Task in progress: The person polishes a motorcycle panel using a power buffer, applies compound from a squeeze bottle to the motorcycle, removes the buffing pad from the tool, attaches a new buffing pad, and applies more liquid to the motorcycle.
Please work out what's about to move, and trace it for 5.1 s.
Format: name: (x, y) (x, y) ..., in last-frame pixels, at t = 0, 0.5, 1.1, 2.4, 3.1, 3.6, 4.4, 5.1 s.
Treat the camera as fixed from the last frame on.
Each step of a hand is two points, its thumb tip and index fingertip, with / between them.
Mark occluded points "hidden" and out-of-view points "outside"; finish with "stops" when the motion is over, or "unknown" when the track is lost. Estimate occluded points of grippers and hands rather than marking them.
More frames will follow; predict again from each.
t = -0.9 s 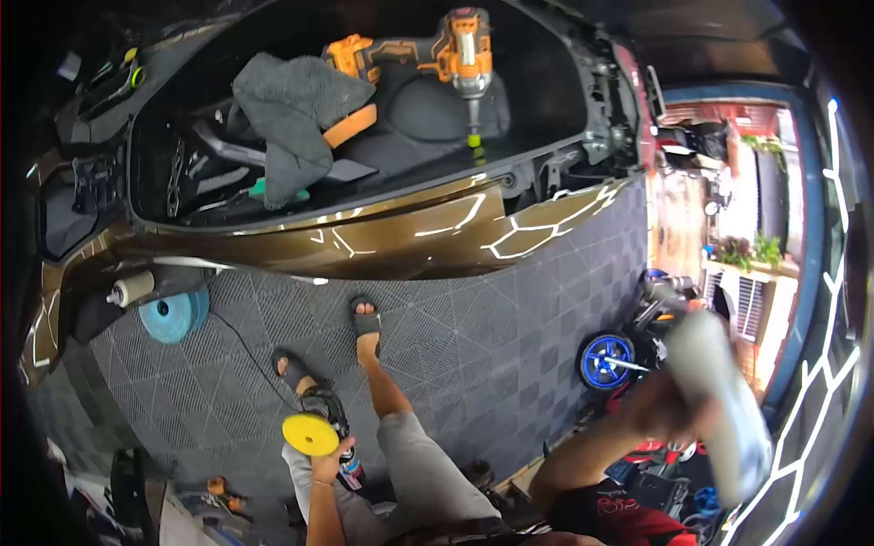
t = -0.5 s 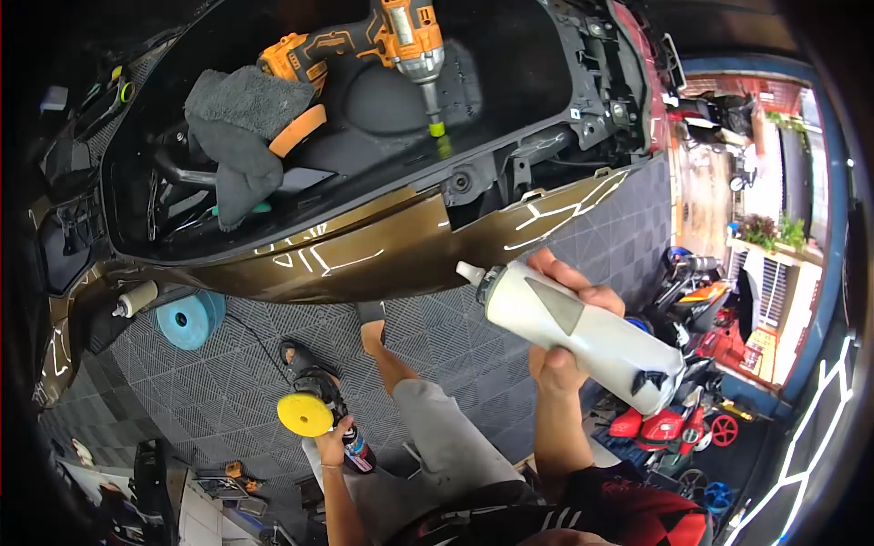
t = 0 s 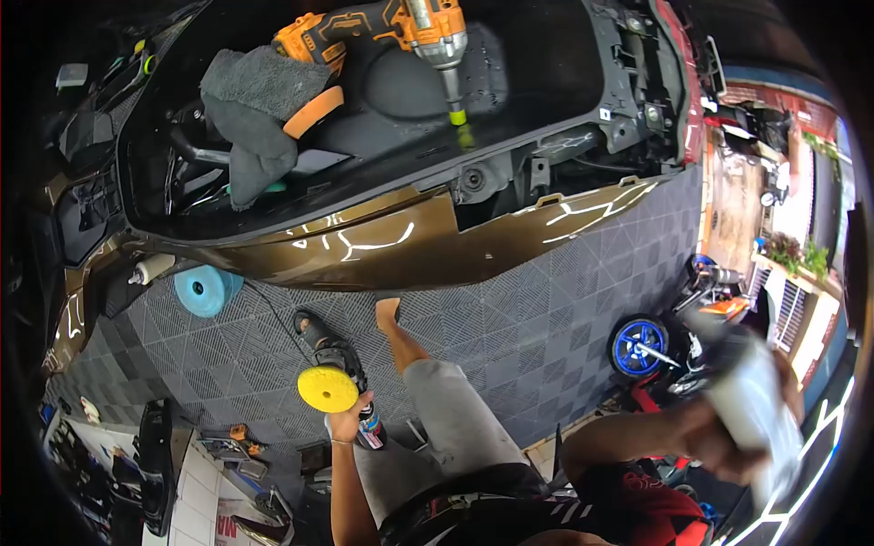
white squeeze bottle: (754, 409) (577, 348) (637, 322) (248, 150) (248, 150) (248, 150) (248, 150) hidden
power buffer with yellow pad: (341, 384) (336, 376) (325, 375) (274, 464) outside hidden hidden hidden
black power cord: (273, 308) (273, 308) (273, 308) (273, 308) (307, 405) (248, 461) (244, 484) (131, 455)
left hand: (368, 390)/(359, 383) (363, 381)/(354, 375) (354, 375)/(348, 372) (275, 490)/(265, 448) (264, 410)/(259, 416) (204, 505)/(233, 518) (224, 540)/(251, 536) (103, 470)/(122, 472)
right hand: (760, 447)/(793, 374) (570, 409)/(617, 321) (645, 340)/(679, 295) (256, 370)/(240, 350) outside unknown

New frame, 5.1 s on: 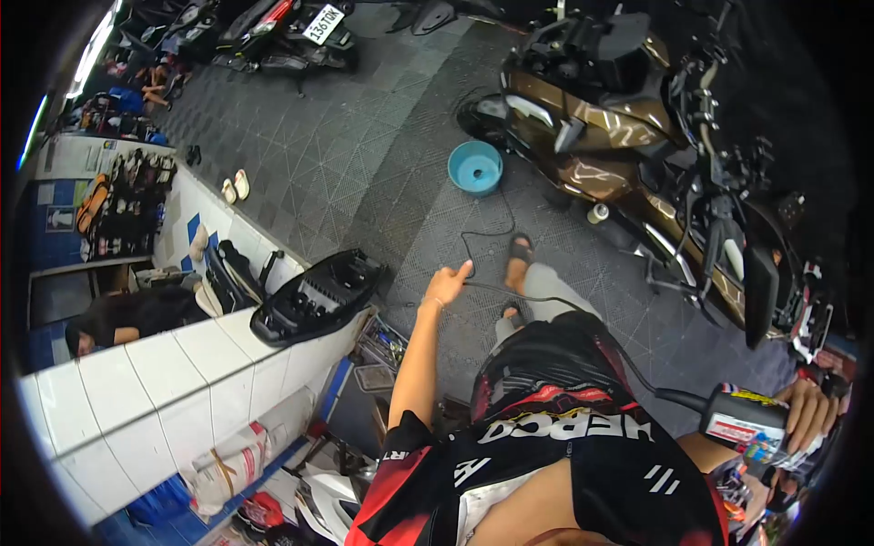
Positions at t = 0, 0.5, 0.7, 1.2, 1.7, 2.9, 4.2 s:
power buffer with yellow pad: (772, 423) (499, 105) (467, 114) (458, 115) (440, 97) outside outside
blue plastic bucket stool: (475, 168) (475, 168) (475, 168) (470, 154) (402, 85) outside outside
black power cord: (471, 281) (438, 214) (430, 201) outside stops
left hand: (467, 259)/(459, 282) (423, 184)/(417, 195) (423, 171)/(414, 180) (459, 162)/(453, 161) (400, 126)/(396, 120) (345, 60)/(341, 69) (340, 9)/(338, 19)
right hand: (797, 469)/(826, 411) (478, 130)/(489, 115) (443, 133)/(461, 122) (443, 118)/(455, 121) (416, 100)/(429, 107) outside outside

